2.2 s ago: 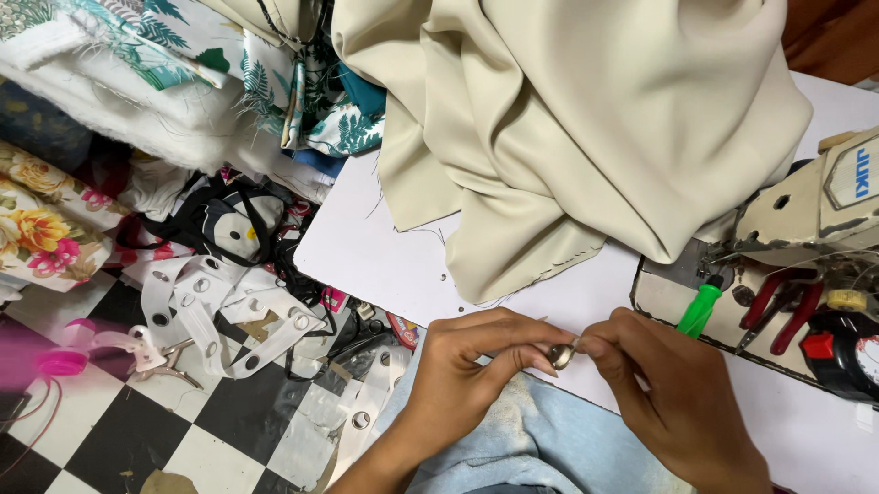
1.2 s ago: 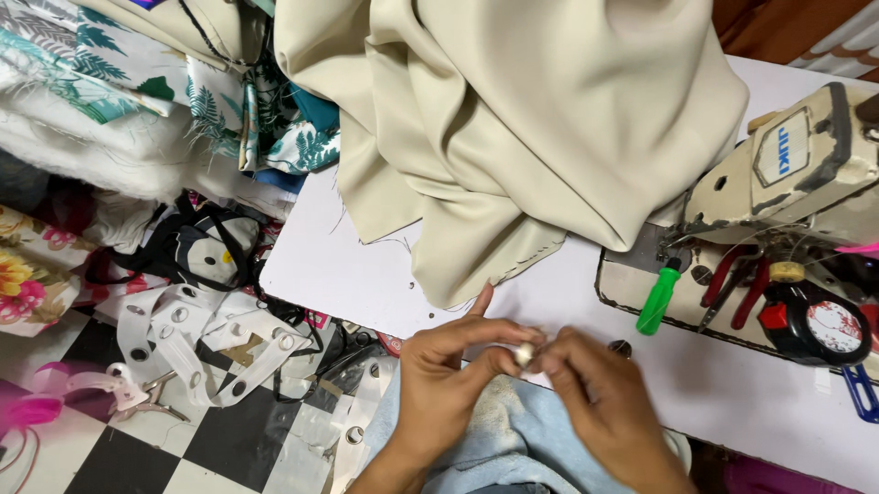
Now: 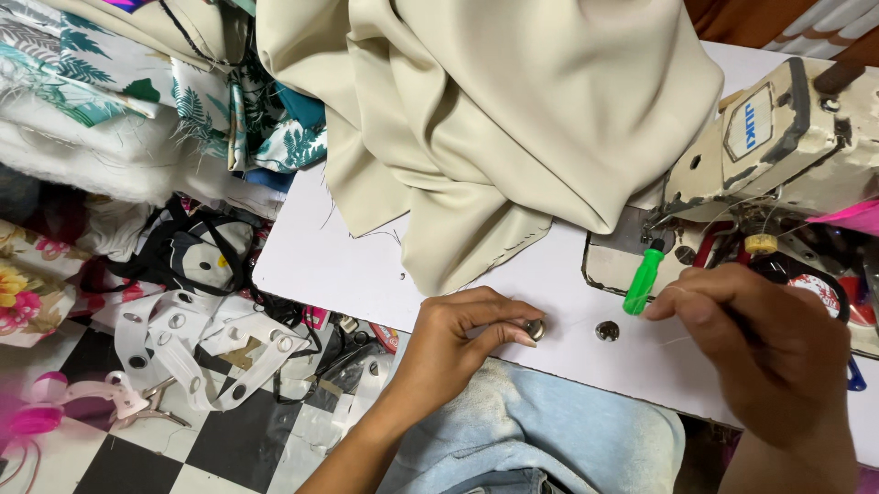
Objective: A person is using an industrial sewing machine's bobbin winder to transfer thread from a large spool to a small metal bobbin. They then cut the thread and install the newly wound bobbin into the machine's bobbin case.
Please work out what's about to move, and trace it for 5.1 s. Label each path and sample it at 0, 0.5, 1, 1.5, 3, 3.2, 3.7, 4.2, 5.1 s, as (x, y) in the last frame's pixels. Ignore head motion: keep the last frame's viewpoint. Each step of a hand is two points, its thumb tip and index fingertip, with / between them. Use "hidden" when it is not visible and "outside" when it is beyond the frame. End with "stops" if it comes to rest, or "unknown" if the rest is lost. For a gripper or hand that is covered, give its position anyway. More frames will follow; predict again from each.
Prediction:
small metal bobbin: (534, 329) (539, 313) (549, 357) (414, 319) outside outside outside outside outside
green-handled screwdriver: (646, 274) (646, 274) (646, 274) (646, 274) outside outside outside outside outside
left hand: (522, 324)/(540, 315) (538, 321)/(540, 301) (542, 354)/(553, 338) (428, 321)/(429, 307) outside outside outside outside outside
right hand: (689, 300)/(662, 310) (654, 394)/(651, 409) (718, 276)/(699, 305) (587, 331)/(576, 346) outside outside outside outside outside

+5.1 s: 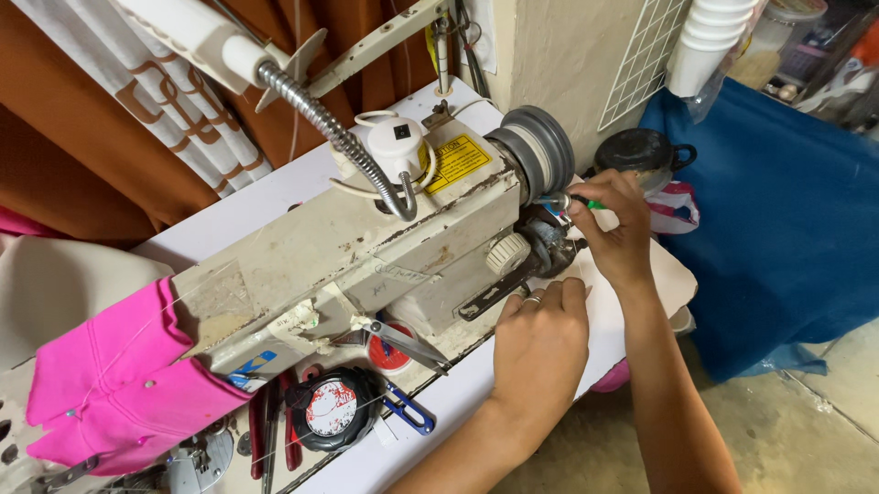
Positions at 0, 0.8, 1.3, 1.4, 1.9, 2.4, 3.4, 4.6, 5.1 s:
left hand: (574, 291)/(572, 307) (579, 288)/(569, 304) (558, 304)/(564, 298) (556, 309)/(565, 303) (554, 317)/(563, 311) (557, 323)/(565, 312) (556, 326)/(564, 317) stops

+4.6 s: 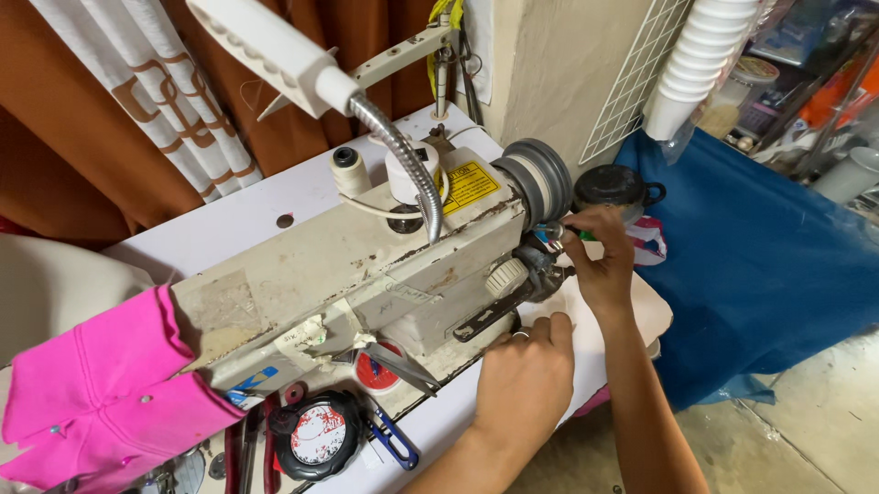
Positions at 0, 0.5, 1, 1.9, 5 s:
left hand: (543, 348)/(554, 343) (545, 350)/(557, 341) (547, 354)/(558, 347) (525, 346)/(527, 341) unknown

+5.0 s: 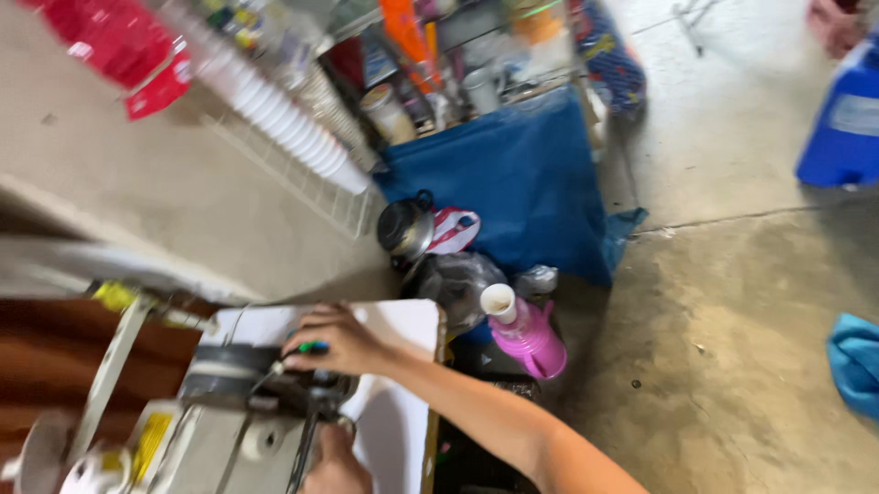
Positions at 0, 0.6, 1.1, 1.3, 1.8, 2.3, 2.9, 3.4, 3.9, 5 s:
small metal bobbin: (277, 368) (289, 358) stops

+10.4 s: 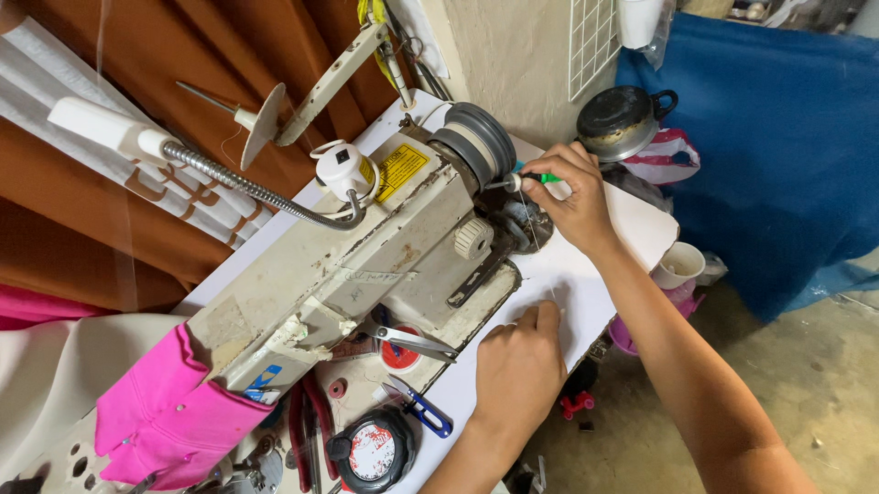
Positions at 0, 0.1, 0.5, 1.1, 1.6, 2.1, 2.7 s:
small metal bobbin: (514, 182) (514, 181) (512, 183) (514, 183) (515, 183) (520, 196) outside
green-handled screwdriver: (540, 177) (540, 177) (538, 179) (540, 179) (540, 179) (545, 190) (446, 448)
left hand: (553, 319)/(545, 323) (553, 318)/(545, 324) (552, 317)/(545, 321) (539, 335)/(544, 316) (538, 335)/(544, 326) (535, 344)/(524, 334) outside
right hand: (522, 178)/(523, 179) (522, 178)/(522, 179) (522, 179)/(523, 179) (522, 178)/(522, 178) (524, 178)/(524, 177) (527, 194)/(531, 188) (408, 477)/(421, 444)

